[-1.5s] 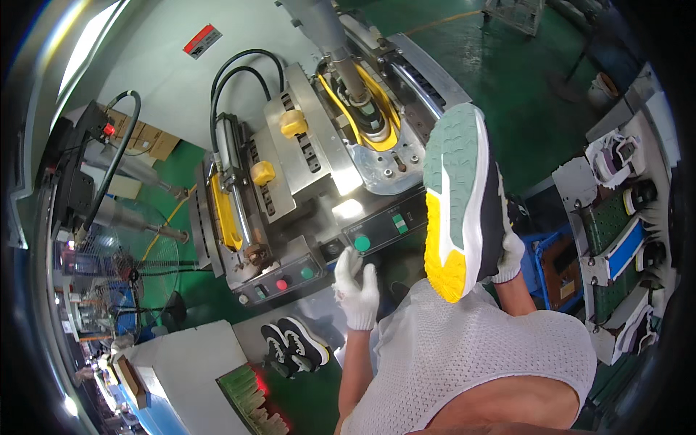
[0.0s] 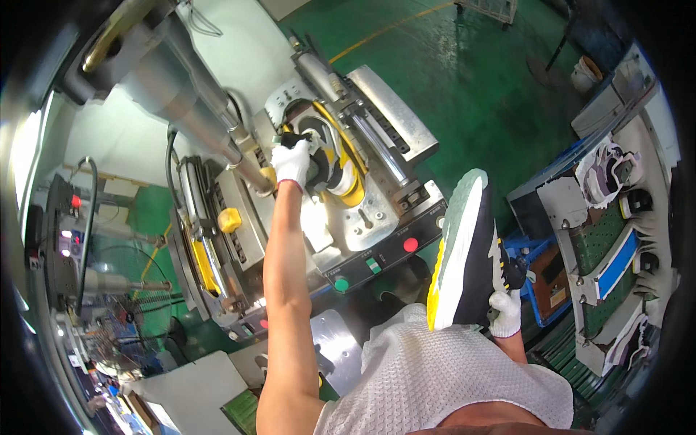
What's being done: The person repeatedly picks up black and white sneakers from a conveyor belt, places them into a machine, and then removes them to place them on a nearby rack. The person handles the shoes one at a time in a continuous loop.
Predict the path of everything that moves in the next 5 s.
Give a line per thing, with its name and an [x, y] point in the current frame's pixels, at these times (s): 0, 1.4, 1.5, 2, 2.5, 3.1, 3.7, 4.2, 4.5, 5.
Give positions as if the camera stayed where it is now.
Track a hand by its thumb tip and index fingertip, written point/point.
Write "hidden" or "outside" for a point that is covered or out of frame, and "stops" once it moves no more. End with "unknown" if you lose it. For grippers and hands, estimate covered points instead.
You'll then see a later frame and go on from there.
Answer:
black and white sneaker with yellow heel: [465, 252] [338, 148] [324, 152] [330, 149] stops
black and white sneaker with yellow heel: [326, 158] [332, 356] [331, 357] [329, 357] [321, 356] stops
blue metal toolbox lid: hidden hidden hidden hidden hidden [513, 279] [513, 279] [513, 279] [511, 257] [511, 258]
left hand: [305, 142]/[295, 147] [333, 368]/[324, 373] [332, 366]/[323, 372] [326, 368]/[320, 370] [319, 363]/[306, 364] [404, 354]/[393, 343] [449, 351]/[444, 341] [429, 345]/[428, 332] [428, 332]/[429, 320] [426, 333]/[427, 322]
right hand: [491, 301]/[496, 259] [326, 152]/[342, 125] [322, 164]/[337, 130] [373, 323]/[367, 298] [347, 302]/[335, 277] [473, 316]/[473, 309] [513, 302]/[508, 302] [504, 292]/[496, 294] [514, 280]/[504, 280] [515, 274]/[515, 272]

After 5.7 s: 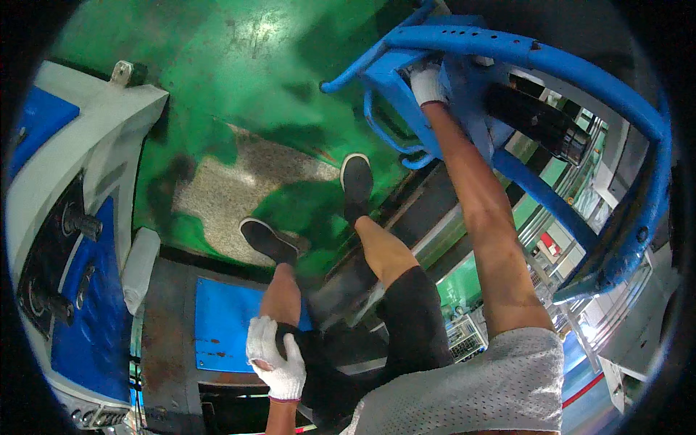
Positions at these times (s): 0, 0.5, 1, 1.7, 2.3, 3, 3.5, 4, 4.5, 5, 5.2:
small white glue bottle: hidden hidden hidden hidden [428, 388] hidden hidden hidden outside hidden hidden
blue metal toolbox lid: [470, 103] [467, 104] [475, 107] [450, 104] [583, 263] hidden hidden hidden hidden hidden hidden
left hand: [284, 338]/[274, 323] [274, 333]/[263, 317] [275, 330]/[265, 316] [299, 333]/[292, 325] [347, 365]/[332, 356] unknown
right hand: [406, 58]/[418, 51] [398, 37]/[412, 32] [398, 42]/[409, 35] [393, 105]/[396, 99] [422, 405]/[406, 384] unknown

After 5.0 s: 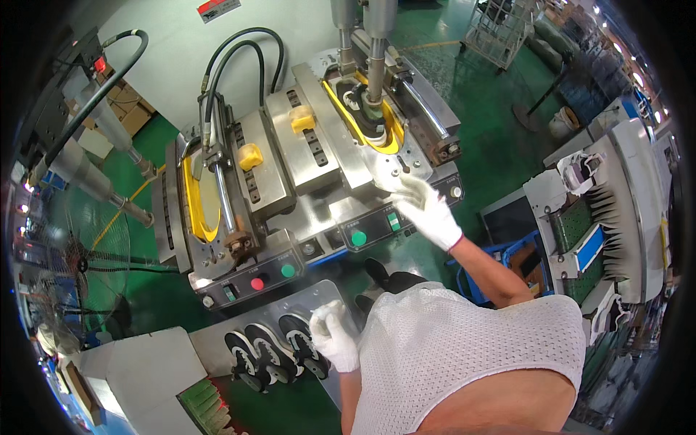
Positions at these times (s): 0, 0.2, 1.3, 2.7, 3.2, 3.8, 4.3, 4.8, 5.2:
black and white sneaker with yellow heel: [360, 107] [360, 107] [397, 176] hidden hidden hidden hidden hidden hidden
small white glue bottle: [335, 310] [335, 307] [331, 380] [326, 250] [329, 179] [337, 155] [335, 150] [338, 144] [340, 136]
yellow rubber mold liner: [376, 136] [376, 136] hidden [371, 130] [367, 137] [366, 133] [366, 138] [366, 141] [361, 142]
left hand: [328, 315]/[328, 310] [331, 311]/[328, 306] [332, 379]/[327, 375] [326, 253]/[320, 239] [337, 178]/[328, 167] [337, 158]/[329, 156] [335, 152]/[331, 149] [344, 138]/[331, 149] [345, 130]/[336, 133]
right hand: [399, 205]/[400, 179] [395, 154]/[402, 131] [427, 163]/[422, 147] [360, 135]/[366, 126] [352, 140]/[354, 138] [355, 152]/[353, 149] [356, 149]/[363, 149] [358, 158]/[361, 156] [356, 158]/[358, 153]

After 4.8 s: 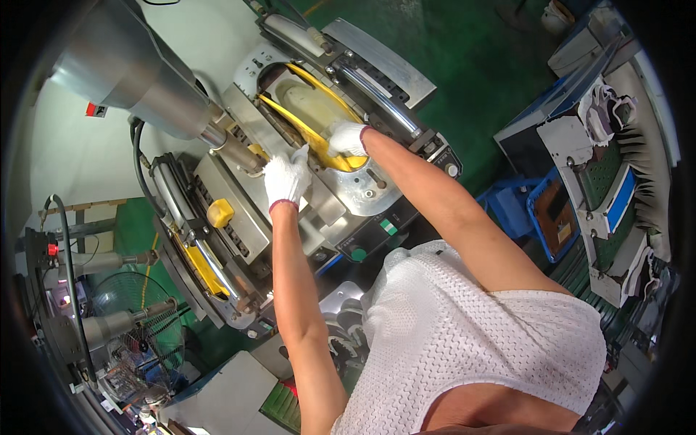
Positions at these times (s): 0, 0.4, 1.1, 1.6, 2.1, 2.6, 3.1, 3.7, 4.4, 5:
small white glue bottle: [299, 159] [298, 148] [301, 148] [305, 151] [307, 155] [309, 155] [309, 158] [298, 167] [342, 292] [384, 359]
yellow rubber mold liner: [328, 141] [322, 146] [320, 150] [319, 150] [318, 152] [319, 151] [319, 152] [322, 148] [322, 100] [327, 126]
left hand: [302, 151]/[295, 166] [300, 140]/[293, 145] [302, 144]/[293, 148] [309, 148]/[297, 150] [309, 152]/[299, 154] [310, 153]/[300, 155] [310, 155]/[299, 155] [301, 166]/[293, 164] [342, 291]/[337, 285] [384, 363]/[375, 361]
right hand: [330, 157]/[334, 149] [327, 159]/[330, 148] [324, 161]/[322, 150] [323, 158]/[319, 150] [323, 161]/[319, 153] [323, 163]/[320, 154] [323, 163]/[320, 155] [325, 163]/[323, 153] [326, 130]/[337, 132] [291, 123]/[291, 100]

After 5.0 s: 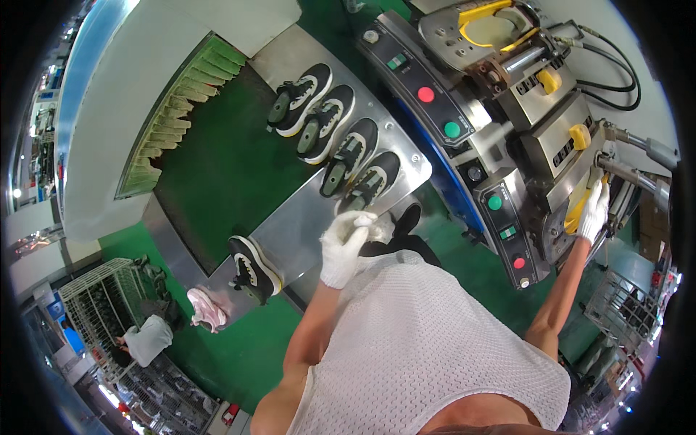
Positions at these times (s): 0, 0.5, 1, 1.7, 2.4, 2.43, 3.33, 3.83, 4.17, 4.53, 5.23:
black and white sneaker with yellow heel: [370, 183] [380, 188] [419, 218] [577, 197] [576, 188] [578, 190] [608, 212] stops
small white glue bottle: [372, 229] [275, 216] [286, 209] [434, 200] [441, 216] [440, 216] [404, 210] [422, 235] [440, 247] [440, 251] [448, 254]
yellow rubber mold liner: [581, 207] [593, 219] stops
left hand: [364, 228]/[366, 216] [271, 217]/[271, 209] [282, 208]/[286, 197] [430, 200]/[433, 192] [439, 213]/[442, 203] [437, 213]/[441, 203] [401, 209]/[408, 196] [421, 233]/[428, 219] [439, 246]/[445, 235] [438, 248]/[445, 239] [448, 252]/[454, 243]
right hand: [594, 185]/[599, 186] [362, 189]/[389, 186] [444, 233]/[455, 222] [592, 192]/[593, 196] [590, 173]/[593, 179] [591, 175]/[594, 182] [444, 268]/[460, 273] [425, 269]/[422, 276] [426, 266]/[426, 271] [427, 270]/[421, 278] [429, 269]/[425, 273]

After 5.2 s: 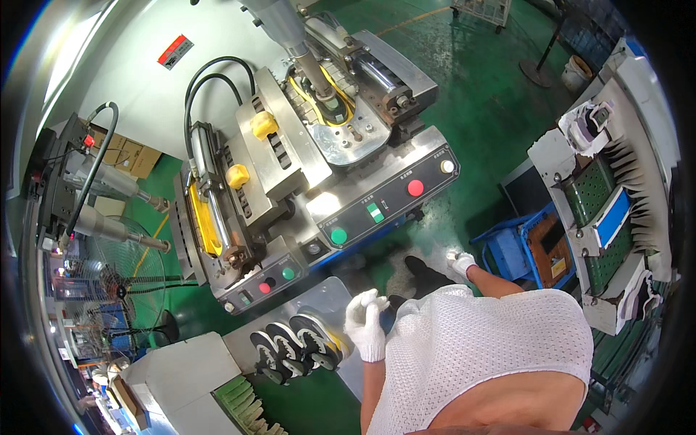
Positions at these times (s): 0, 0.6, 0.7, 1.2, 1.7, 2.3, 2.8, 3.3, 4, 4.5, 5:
small white glue bottle: [375, 301] [373, 301] [377, 298] [379, 299] [379, 300] [396, 295] [432, 270] [479, 251] [473, 250] [491, 239] [514, 237]
purple and white sneaker: [588, 125] [588, 125] [588, 125] [588, 125] [588, 125] [588, 125] [566, 119] [614, 171] [617, 161] stops
purple and white sneaker: [639, 297] [639, 297] [639, 297] [639, 297] [639, 297] [639, 297] [639, 297] [639, 297] [639, 297] [638, 294] [630, 245]
left hand: [372, 302]/[366, 295] [369, 304]/[364, 296] [373, 300]/[368, 292] [375, 299]/[370, 291] [375, 301]/[369, 292] [397, 297]/[395, 287] [434, 271]/[431, 264] [478, 251]/[476, 240] [473, 250]/[474, 241] [491, 239]/[492, 228] [514, 243]/[514, 231]
right hand: [446, 260]/[454, 259] [442, 263]/[450, 259] [445, 263]/[454, 260] [448, 269]/[458, 268] [447, 263]/[454, 260] [473, 251]/[474, 242] [572, 85]/[577, 89] [634, 152]/[628, 151] [656, 229]/[669, 226] [646, 285]/[644, 299] [644, 237]/[644, 237]

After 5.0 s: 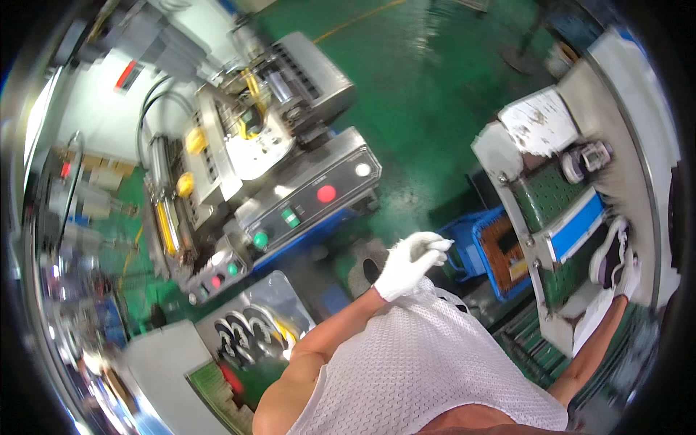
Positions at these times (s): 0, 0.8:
small white glue bottle: [437, 246] [398, 254]
left hand: [435, 253]/[439, 239] [396, 263]/[398, 249]
right hand: [629, 249]/[631, 248] [568, 214]/[587, 204]

